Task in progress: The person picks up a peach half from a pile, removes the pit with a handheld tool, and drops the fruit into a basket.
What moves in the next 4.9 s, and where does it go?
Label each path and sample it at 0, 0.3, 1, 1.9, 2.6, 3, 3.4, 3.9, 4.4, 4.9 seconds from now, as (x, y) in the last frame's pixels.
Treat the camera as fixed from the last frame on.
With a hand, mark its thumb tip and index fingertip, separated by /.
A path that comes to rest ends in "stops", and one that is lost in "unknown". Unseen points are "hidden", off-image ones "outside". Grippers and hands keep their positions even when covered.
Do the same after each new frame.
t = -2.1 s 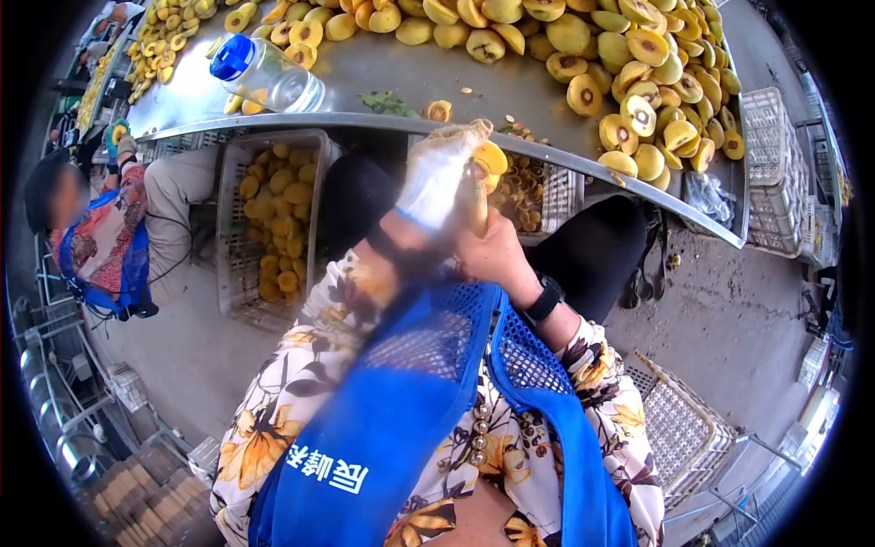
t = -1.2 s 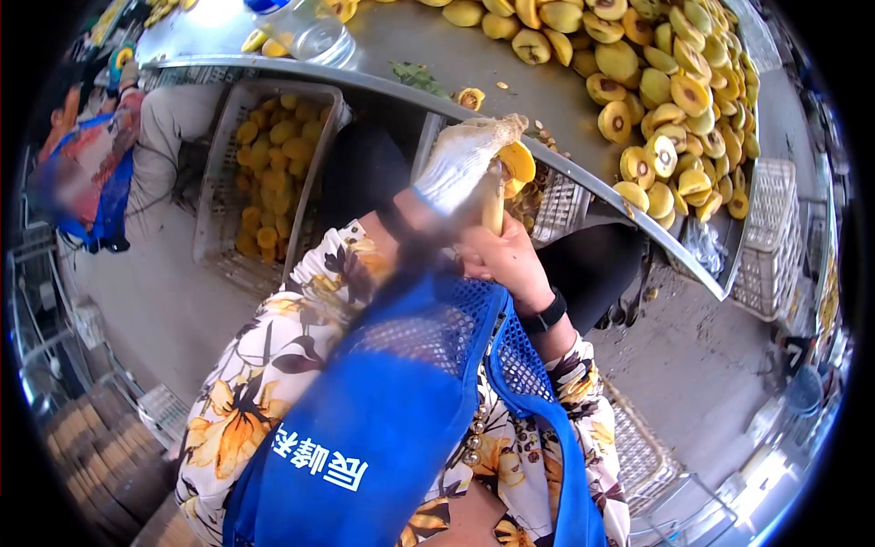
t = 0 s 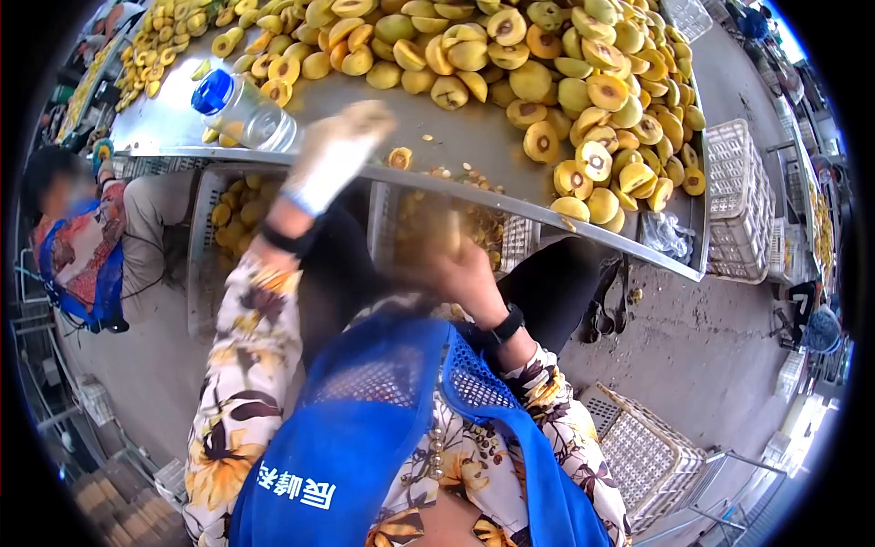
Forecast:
wooden-handled pitting tool: (448, 232) (530, 249) (511, 193) (434, 253) (438, 246) (435, 243) (433, 250) (420, 272) (492, 262) (527, 198)
yellow peach half: (541, 141) (524, 150) (457, 186) (415, 220) (443, 209) (442, 203) (445, 214) (293, 206) hidden hidden
yellow peach half: (526, 112) (526, 112) (526, 112) (526, 112) (526, 112) (526, 112) (526, 112) (526, 112) (512, 144) (485, 199)
left hand: (388, 130)/(382, 116) (547, 136)/(543, 112) (440, 170)/(442, 144) (430, 161)/(448, 185) (446, 189)/(459, 187) (439, 173)/(441, 178) (439, 185)/(447, 186) (308, 171)/(301, 166) (538, 120)/(533, 111) (484, 227)/(490, 187)
right hand: (433, 252)/(434, 254) (503, 257)/(505, 256) (486, 194)/(481, 201) (435, 270)/(440, 251) (425, 265)/(423, 259) (415, 267)/(415, 257) (416, 276)/(410, 267) (425, 287)/(431, 278) (482, 280)/(490, 269) (501, 208)/(491, 196)

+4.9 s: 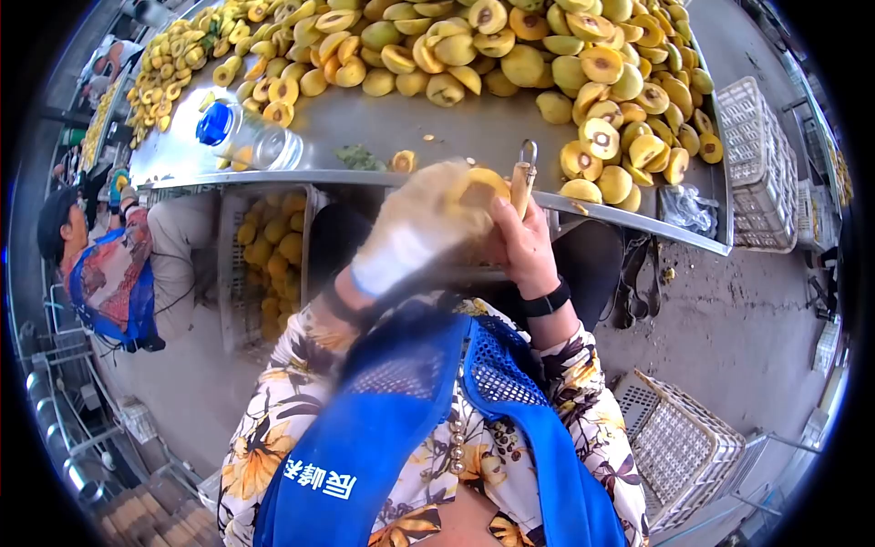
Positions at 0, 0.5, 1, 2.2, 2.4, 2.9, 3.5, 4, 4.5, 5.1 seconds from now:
wooden-handled pitting tool: (522, 185) (458, 230) (444, 253) (430, 262) (427, 262) (437, 252) (460, 245) (505, 253) (478, 168) (444, 233)
yellow peach half: (479, 191) (439, 196) (431, 223) (431, 228) (431, 225) (402, 200) hidden hidden hidden hidden
yellow peach half: (468, 81) (468, 81) (468, 81) (468, 81) (468, 81) (468, 81) (468, 81) (454, 120) (434, 182) (426, 204)
left hand: (481, 219)/(481, 179) (423, 191)/(432, 180) (430, 202)/(442, 192) (419, 188)/(436, 192) (415, 191)/(432, 188) (378, 164)/(404, 174) (341, 143)/(335, 142) (462, 88)/(456, 87) (435, 175)/(434, 148) (398, 173)/(415, 167)
right hand: (496, 198)/(487, 188) (453, 252)/(465, 240) (442, 273)/(450, 255) (415, 290)/(415, 285) (417, 292)/(414, 280) (418, 282)/(416, 272) (448, 266)/(450, 265) (487, 270)/(489, 269) (450, 184)/(456, 171) (437, 254)/(450, 241)

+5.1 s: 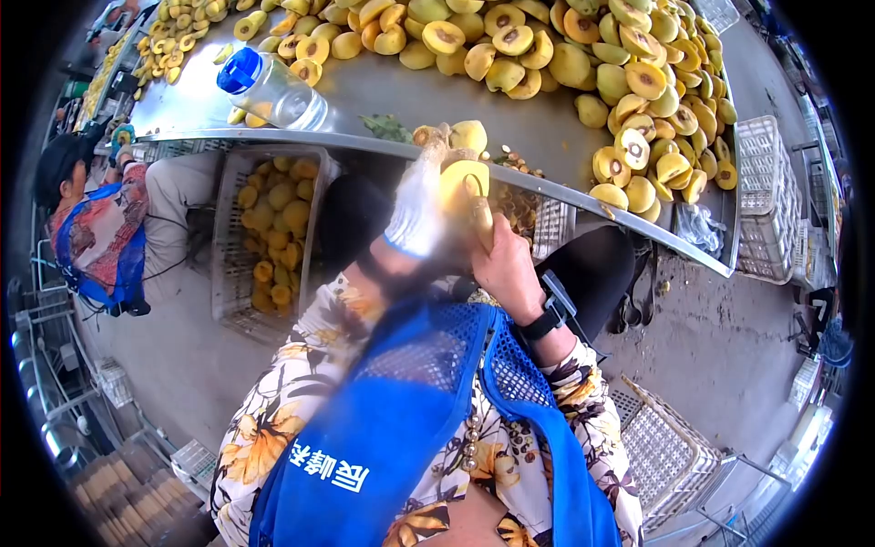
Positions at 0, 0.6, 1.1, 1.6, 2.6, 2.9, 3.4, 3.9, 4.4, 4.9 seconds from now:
wooden-handled pitting tool: (481, 219) (471, 239) (511, 229) (504, 246) (468, 227) (475, 218) (469, 234) (466, 235) (462, 238) (460, 239)
yellow peach half: (463, 186) (470, 202) (339, 188) hidden hidden hidden hidden hidden hidden hidden
yellow peach half: (468, 135) (468, 135) (468, 135) (465, 152) (460, 186) (469, 177) (472, 196) (470, 198) (480, 207) hidden
left hand: (446, 150)/(460, 147) (473, 182)/(478, 176) (332, 148)/(348, 159) (493, 138)/(479, 131) (451, 158)/(467, 162) (463, 161)/(466, 146) (472, 185)/(482, 166) (459, 162)/(479, 172) (466, 167)/(484, 180) (339, 109)/(326, 106)
right hand: (474, 239)/(485, 228) (457, 261)/(458, 254) (495, 262)/(483, 258) (486, 264)/(500, 253) (466, 251)/(477, 235) (468, 244)/(480, 228) (465, 256)/(477, 226) (446, 261)/(447, 252) (442, 271)/(441, 260) (457, 258)/(471, 256)

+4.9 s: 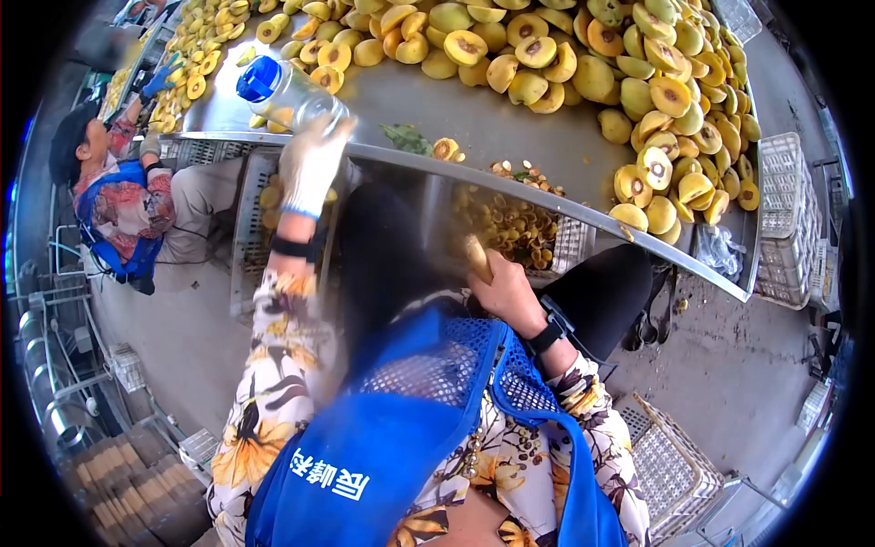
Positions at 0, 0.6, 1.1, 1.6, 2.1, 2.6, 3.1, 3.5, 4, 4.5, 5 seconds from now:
wooden-handled pitting tool: (476, 256) (540, 200) (504, 192) (483, 240) (486, 249) (471, 261) (475, 256) (468, 260) (513, 247) (474, 257) (530, 251)
yellow peach half: (465, 46) (493, 77) (461, 229) (464, 211) (479, 212) (465, 229) (463, 223) (471, 224) (449, 208) hidden hidden
left hand: (358, 121)/(346, 117) (492, 76)/(491, 68) (446, 175)/(480, 224) (449, 186)/(463, 181) (459, 198)/(469, 184) (469, 198)/(480, 201) (470, 196)/(483, 201) (472, 195)/(481, 200) (424, 167)/(461, 191) (342, 167)/(331, 171) (497, 78)/(497, 70)
right hand: (472, 276)/(486, 273) (508, 214)/(531, 196) (482, 222)/(484, 195) (479, 264)/(491, 251) (475, 270)/(492, 260) (467, 278)/(478, 267) (459, 278)/(464, 272) (445, 283)/(446, 280) (490, 276)/(483, 271) (461, 278)/(465, 278) (507, 268)/(512, 257)

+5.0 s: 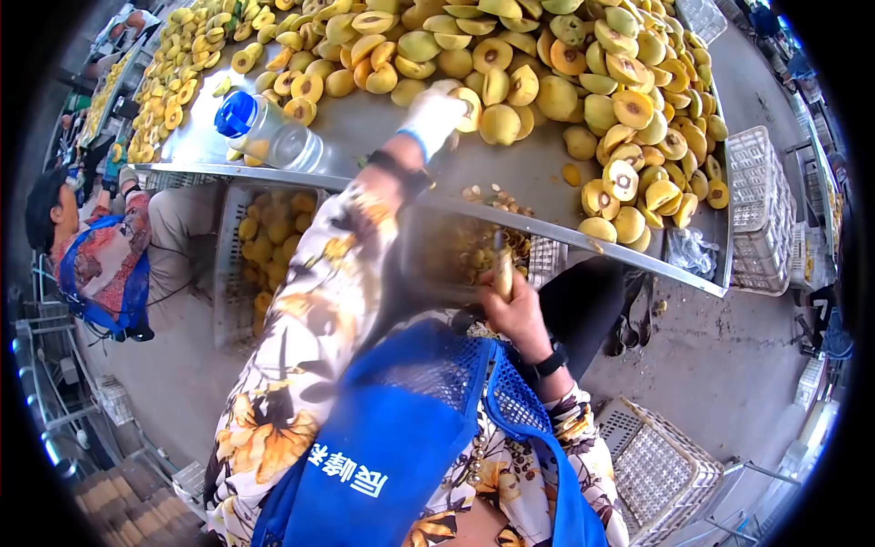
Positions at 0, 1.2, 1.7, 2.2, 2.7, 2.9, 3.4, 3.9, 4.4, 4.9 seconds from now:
wooden-handled pitting tool: (503, 271) (456, 249) (448, 274) (448, 278) (443, 280) (441, 282) (437, 282) (445, 284) (493, 282) (465, 262)
yellow peach half: (465, 109) (437, 272) (424, 249) (432, 249) (434, 246) (439, 246) (452, 249) hidden hidden hidden
yellow peach half: (499, 124) (499, 124) (499, 124) (499, 124) (499, 124) (499, 124) (499, 124) (499, 124) (474, 175) (444, 235)
left hand: (464, 106)/(465, 98) (437, 257)/(446, 250) (414, 226)/(427, 223) (420, 228)/(431, 226) (421, 222)/(435, 227) (421, 220)/(434, 226) (447, 232)/(452, 224) (309, 191)/(300, 193) (516, 167)/(511, 156) (432, 207)/(445, 194)
right hand: (483, 289)/(486, 277) (442, 269)/(453, 263) (438, 289)/(455, 282) (438, 294)/(453, 293) (430, 296)/(436, 288) (424, 304)/(427, 298) (421, 309)/(419, 303) (432, 306)/(437, 307) (477, 295)/(482, 297) (459, 283)/(472, 279)

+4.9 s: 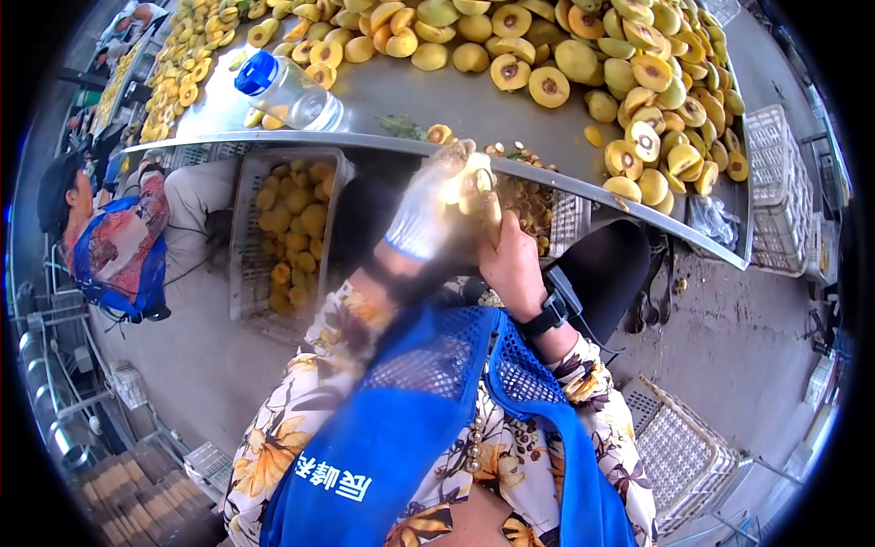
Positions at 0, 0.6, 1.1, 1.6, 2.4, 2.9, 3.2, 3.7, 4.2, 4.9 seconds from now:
wooden-handled pitting tool: (489, 213) (479, 234) (473, 231) (462, 229) (467, 231) (469, 231) (457, 232) (477, 221) (474, 227) (570, 165)
yellow peach half: (468, 185) (467, 199) (467, 195) (455, 193) (472, 190) (476, 194) (464, 191) (409, 168) hidden hidden
yellow peach half: (510, 72) (510, 72) (510, 72) (510, 72) (510, 72) (510, 72) (510, 72) (510, 72) (510, 72) (524, 127)
left hand: (456, 153)/(469, 143) (471, 170)/(488, 176) (460, 170)/(471, 172) (455, 154)/(475, 160) (466, 154)/(474, 161) (471, 154)/(484, 161) (457, 149)/(470, 158) (379, 138)/(407, 147) (384, 108)/(381, 103) (521, 138)/(523, 117)
right hand: (484, 235)/(497, 231) (473, 254)/(481, 241) (469, 253)/(473, 242) (457, 251)/(465, 243) (452, 253)/(450, 248) (451, 260)/(450, 252) (442, 264)/(441, 254) (455, 251)/(453, 240) (465, 248)/(479, 247) (549, 171)/(545, 166)

